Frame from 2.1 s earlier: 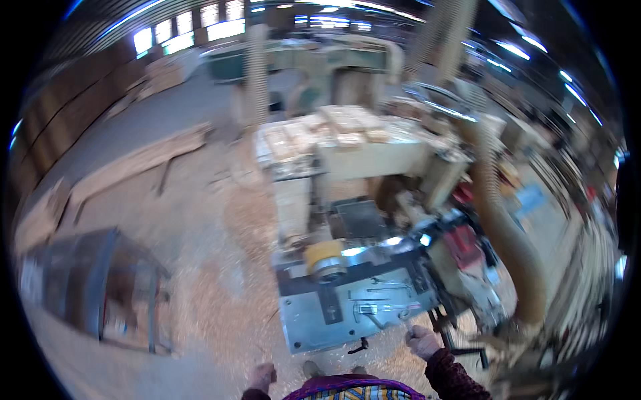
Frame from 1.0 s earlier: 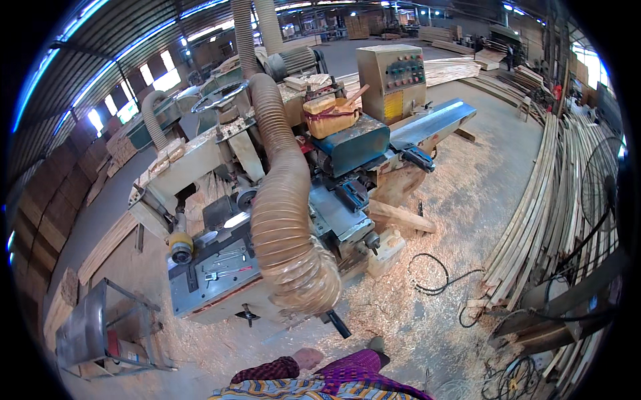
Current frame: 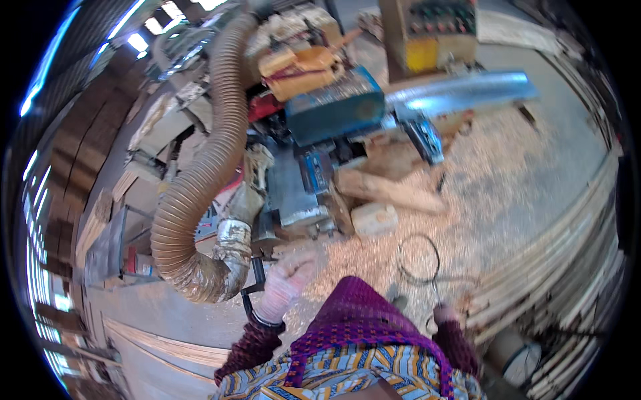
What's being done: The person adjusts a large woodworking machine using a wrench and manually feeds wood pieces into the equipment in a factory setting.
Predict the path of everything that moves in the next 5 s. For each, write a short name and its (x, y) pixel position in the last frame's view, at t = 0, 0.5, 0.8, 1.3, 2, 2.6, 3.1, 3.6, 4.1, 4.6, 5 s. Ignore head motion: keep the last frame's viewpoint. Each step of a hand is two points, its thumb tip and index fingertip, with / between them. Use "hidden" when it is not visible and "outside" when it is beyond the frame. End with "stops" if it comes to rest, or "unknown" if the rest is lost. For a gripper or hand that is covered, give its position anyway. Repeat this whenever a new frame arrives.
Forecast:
silver open-end wrench: (438, 295) hidden hidden hidden hidden (477, 198) (478, 210) (471, 129) (410, 103) (398, 106) (442, 141)
short wooden block: hidden (277, 27) (277, 27) (279, 32) (289, 6) (419, 104) (454, 191) (454, 123) (399, 106) (393, 104) (392, 103)
left hand: (310, 267)/(313, 257) (260, 24)/(258, 29) (283, 22)/(271, 25) (271, 34)/(260, 39) (274, 20)/(270, 4) (390, 105)/(402, 92) (446, 201)/(457, 189) (421, 166)/(413, 150) (384, 203)/(367, 198) (418, 187)/(404, 186) (421, 153)/(412, 146)
right hand: (436, 305)/(439, 307) (447, 298)/(448, 302) (434, 273)/(435, 278) (434, 272)/(436, 278) (437, 263)/(439, 268) (471, 208)/(473, 199) (476, 226)/(488, 197) (474, 142)/(477, 123) (417, 108)/(411, 99) (406, 109)/(399, 102) (452, 143)/(448, 139)

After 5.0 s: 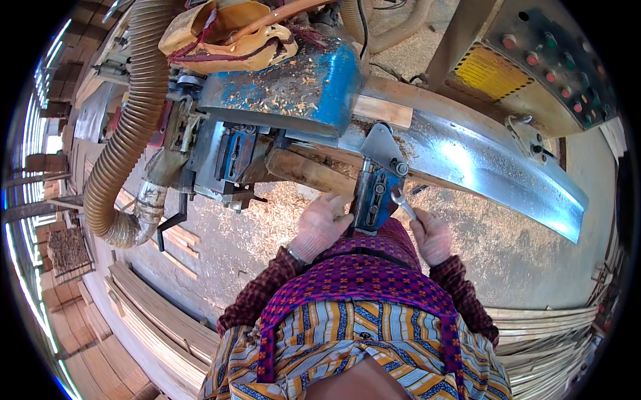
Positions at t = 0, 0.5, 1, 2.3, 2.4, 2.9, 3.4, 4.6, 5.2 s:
silver open-end wrench: (406, 207) (388, 209) (390, 207) (426, 160) (413, 161) (396, 209) (397, 201) (402, 227) (379, 226)
left hand: (351, 215)/(351, 196) (377, 199)/(378, 188) (377, 199)/(376, 190) (379, 201)/(373, 188) (379, 199)/(373, 186) (368, 192)/(374, 184) (375, 193)/(381, 184) (377, 186)/(372, 179) (371, 215)/(372, 204)
right hand: (413, 222)/(416, 210) (388, 223)/(391, 221) (386, 218)/(393, 216) (443, 164)/(447, 161) (432, 169)/(437, 173) (408, 221)/(400, 219) (402, 208)/(405, 205) (407, 240)/(403, 239) (381, 240)/(381, 237)

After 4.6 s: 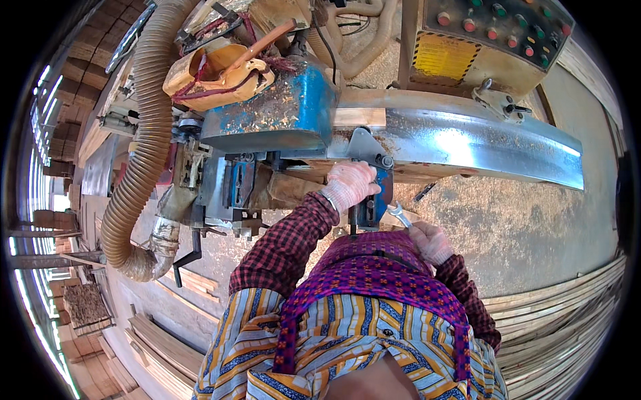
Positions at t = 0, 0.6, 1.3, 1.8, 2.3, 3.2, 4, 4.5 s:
silver open-end wrench: (404, 219) (382, 225) (385, 220) (394, 204) (376, 223) (368, 222) (368, 223) (376, 221)
left hand: (371, 186)/(365, 181) (370, 213)/(369, 203) (372, 215)/(367, 206) (370, 210)/(367, 204) (363, 207)/(366, 200) (367, 212)/(366, 203) stops
right hand: (411, 230)/(408, 231) (387, 237)/(387, 236) (390, 228)/(391, 229) (401, 207)/(409, 203) (378, 229)/(380, 229) (367, 232)/(373, 237) (365, 235)/(365, 238) (374, 228)/(372, 233)

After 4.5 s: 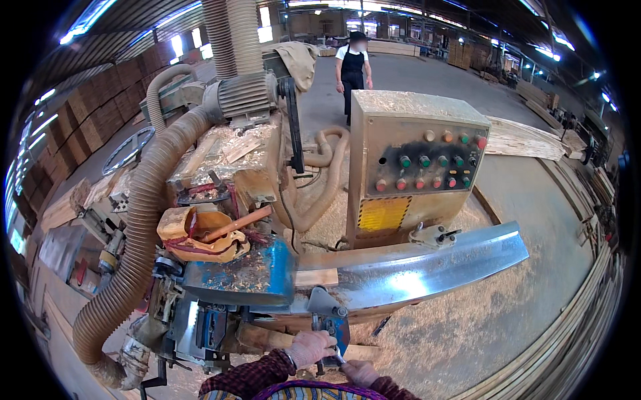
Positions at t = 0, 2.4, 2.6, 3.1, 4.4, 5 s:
silver open-end wrench: (340, 358) (346, 319) (361, 329) (391, 347) (343, 305) (331, 278)
left hand: (333, 352)/(330, 347) (347, 320)/(353, 324) (341, 347)/(345, 343) (318, 360)/(310, 341) (337, 364)/(310, 338) (337, 369)/(310, 344)
right hand: (340, 364)/(339, 368) (343, 344)/(344, 331) (348, 351)/(341, 337) (387, 355)/(384, 351) (350, 312)/(351, 296) (337, 285)/(333, 272)

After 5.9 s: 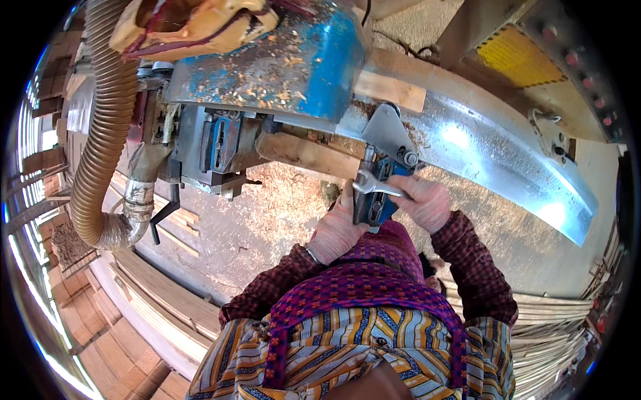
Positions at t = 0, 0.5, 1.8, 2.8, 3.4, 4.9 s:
silver open-end wrench: (383, 187) (370, 190) (354, 181) (367, 180) (368, 164) (367, 160)
left hand: (365, 227)/(343, 183) (368, 227)/(352, 197) (373, 206)/(354, 175) (376, 205)/(365, 176) (371, 193)/(366, 168) (377, 187)/(365, 165)
right hand: (395, 199)/(393, 183) (389, 191)/(395, 182) (374, 187)/(380, 177) (384, 186)/(389, 174) (384, 181)/(388, 174) (381, 171)/(388, 165)

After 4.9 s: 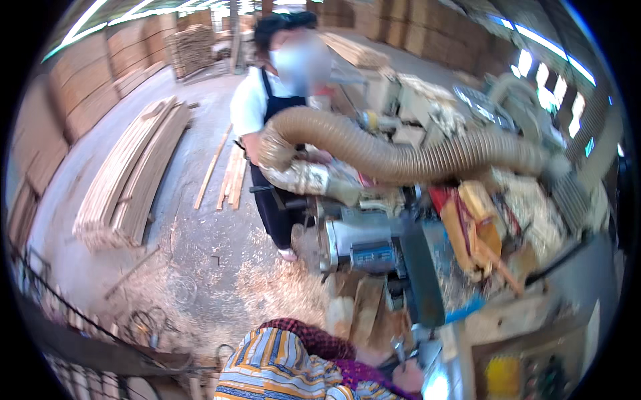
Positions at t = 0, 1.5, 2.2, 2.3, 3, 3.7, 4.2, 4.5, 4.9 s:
silver open-end wrench: (401, 353) (372, 360) (373, 355) (374, 355) (376, 356) (383, 356) (389, 387) (388, 394) (390, 384)
left hand: (379, 368)/(388, 354) (366, 379)/(366, 372) (363, 375)/(364, 364) (363, 375)/(364, 363) (360, 377)/(363, 358) (363, 378)/(375, 354) (364, 381)/(387, 352) (363, 375)/(384, 349) (361, 376)/(383, 347)
right hand: (400, 364)/(403, 365) (372, 377)/(374, 375) (372, 370)/(378, 368) (373, 370)/(378, 369) (374, 371)/(379, 371) (378, 368)/(381, 370) (387, 397)/(388, 398) outside (396, 395)/(401, 392)

